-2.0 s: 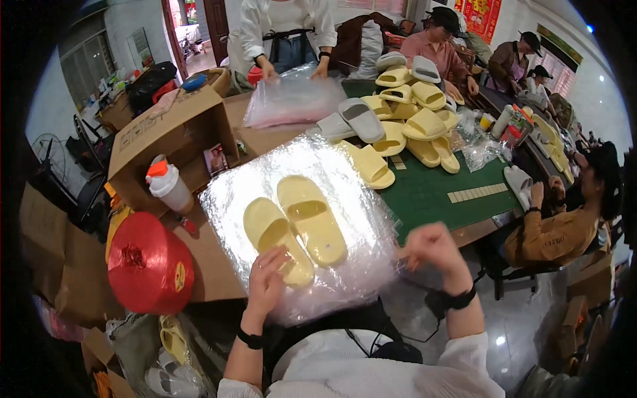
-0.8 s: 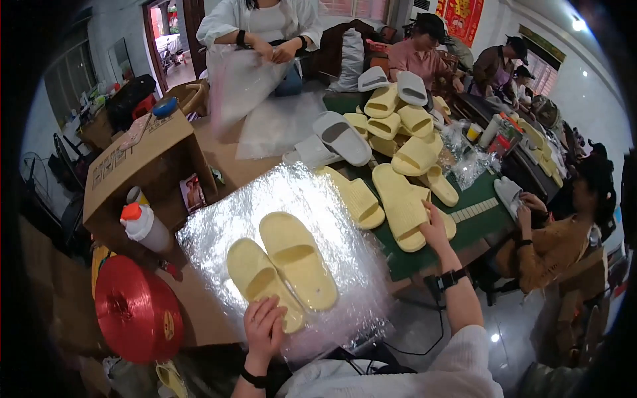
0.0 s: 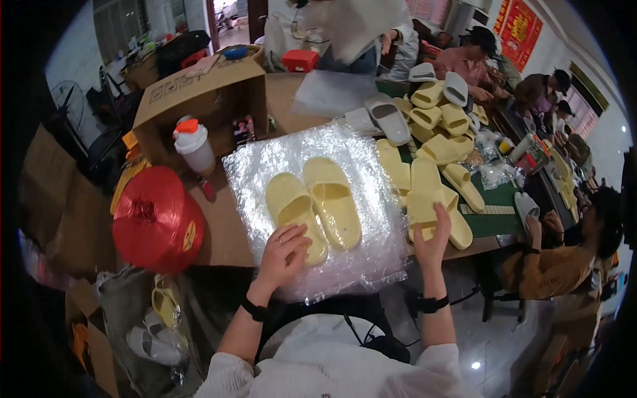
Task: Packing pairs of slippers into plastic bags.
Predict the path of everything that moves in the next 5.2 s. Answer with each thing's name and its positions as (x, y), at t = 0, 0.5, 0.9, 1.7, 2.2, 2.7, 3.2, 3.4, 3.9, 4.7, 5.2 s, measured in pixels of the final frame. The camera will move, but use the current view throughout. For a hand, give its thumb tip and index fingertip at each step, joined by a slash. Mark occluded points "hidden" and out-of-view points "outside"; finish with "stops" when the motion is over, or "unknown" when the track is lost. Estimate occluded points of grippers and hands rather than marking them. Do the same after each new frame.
bagged pair of yellow slippers: (315, 209) (317, 212) (324, 219) (334, 243) (330, 244) (310, 247) (131, 277) (108, 314) (178, 323) (166, 323) (166, 323)
left hand: (301, 248)/(307, 241) (295, 277)/(278, 248) (274, 276)/(262, 257) (268, 290)/(277, 289) (298, 283)/(297, 269) (307, 302)/(307, 281) (149, 320)/(135, 305) (133, 337)/(121, 331) (218, 336)/(216, 330) (287, 288)/(276, 259) (319, 264)/(312, 236)
right hand: (418, 225)/(434, 206) (382, 250)/(386, 228) (384, 269)/(391, 252) (413, 263)/(410, 252) (368, 279)/(378, 264) (341, 301)/(351, 276) (382, 262)/(385, 243) (373, 262)/(374, 246) (372, 265)/(373, 250) (365, 270)/(368, 251) (420, 195)/(428, 179)

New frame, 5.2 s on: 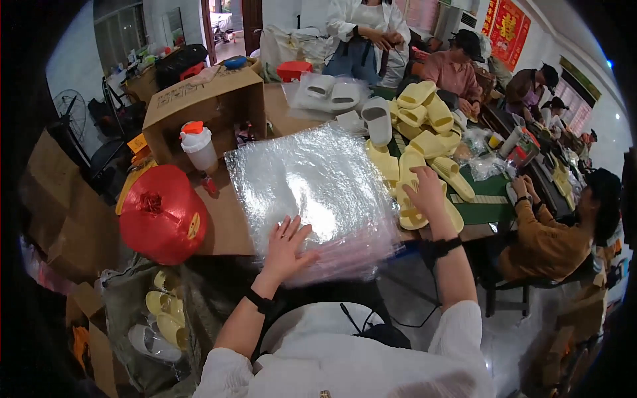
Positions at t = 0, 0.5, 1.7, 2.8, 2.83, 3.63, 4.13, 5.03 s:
yellow slipper: (411, 187) (420, 167) (358, 207) (372, 209) (377, 211) (419, 250) (413, 247) (363, 219)
yellow slipper: (384, 166) (388, 165) (313, 207) (341, 229) (346, 231) (399, 266) (385, 274) (324, 240)
left hand: (315, 254)/(308, 228) (316, 256)/(309, 230) (319, 254)/(308, 227) (317, 266)/(310, 230) (316, 269)/(310, 230) (323, 256)/(319, 231) (306, 233)/(312, 228) (339, 259)/(347, 243)
right hand: (407, 185)/(413, 170) (390, 172)/(390, 151) (347, 192)/(349, 191) (357, 220)/(366, 220) (363, 225)/(372, 225) (415, 261)/(417, 257) (402, 267)/(406, 255) (348, 234)/(353, 231)

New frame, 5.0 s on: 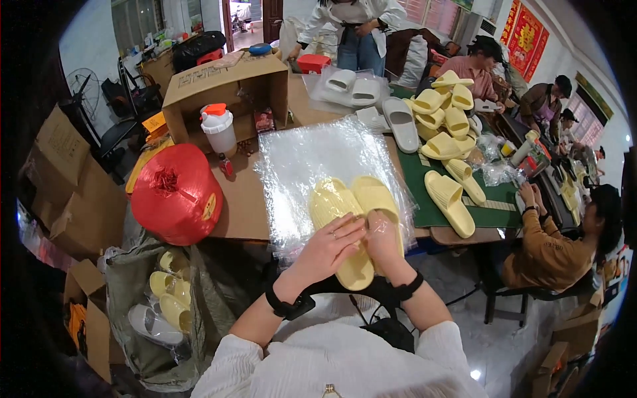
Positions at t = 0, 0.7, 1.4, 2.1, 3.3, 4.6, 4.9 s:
yellow slipper: (378, 212) (372, 196) (354, 194) (353, 197) (352, 204) stops
yellow slipper: (339, 229) (331, 201) (316, 196) (315, 195) (314, 200) (318, 203) (316, 208)
left hand: (355, 248)/(364, 232) (361, 272)/(377, 260) (305, 255)/(298, 225) (276, 255)/(282, 236) (279, 260)/(284, 254) (302, 237)/(299, 241) (309, 236)/(300, 232)
right hand: (363, 225)/(368, 223) (349, 204)/(359, 205) (345, 234)/(353, 215) (400, 250)/(404, 224) (381, 264)/(379, 258) (373, 228)/(383, 236) (374, 229)/(384, 236)

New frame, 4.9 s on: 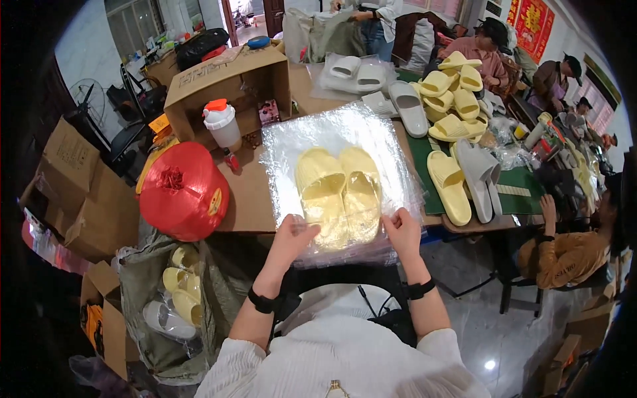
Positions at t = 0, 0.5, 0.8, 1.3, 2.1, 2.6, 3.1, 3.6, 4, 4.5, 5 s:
yellow slipper: (361, 194) (375, 195) (389, 181) (242, 184) (208, 300) (194, 289) stops
yellow slipper: (321, 197) (327, 197) (328, 192) (187, 213) (205, 317) (179, 288) stops
clear plastic bag: (341, 186) (347, 189) (348, 181) (207, 204) (205, 310) (185, 288) stops
pair of gray slippers: (479, 179) (479, 179) (479, 179) (479, 179) (479, 179) (479, 179) (479, 179) (479, 179) (477, 171) (477, 175) (405, 180)
left hand: (316, 226)/(307, 222) (314, 236)/(321, 219) (323, 243)/(332, 225) (217, 269)/(208, 252) (230, 322)/(230, 316) (200, 302)/(195, 310) (329, 235)/(326, 206) (332, 231)/(328, 206) stops
right hand: (384, 217)/(394, 224) (387, 224)/(391, 224) (377, 227)/(382, 221) (373, 228)/(378, 208) (378, 220)/(379, 216) (376, 224)/(376, 219) (371, 230)/(372, 224) (455, 196)/(470, 189) (481, 179)/(492, 174) (487, 180)/(492, 174) (422, 173)/(431, 172)

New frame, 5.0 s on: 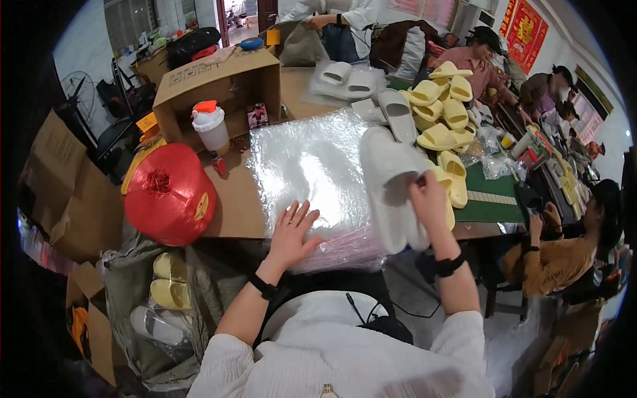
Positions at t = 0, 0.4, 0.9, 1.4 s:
pair of gray slippers: (395, 189) (364, 202) (370, 202) (422, 243)
right hand: (412, 182)/(420, 182) (360, 196)/(379, 192) (372, 196)/(382, 201) (429, 242)/(431, 234)

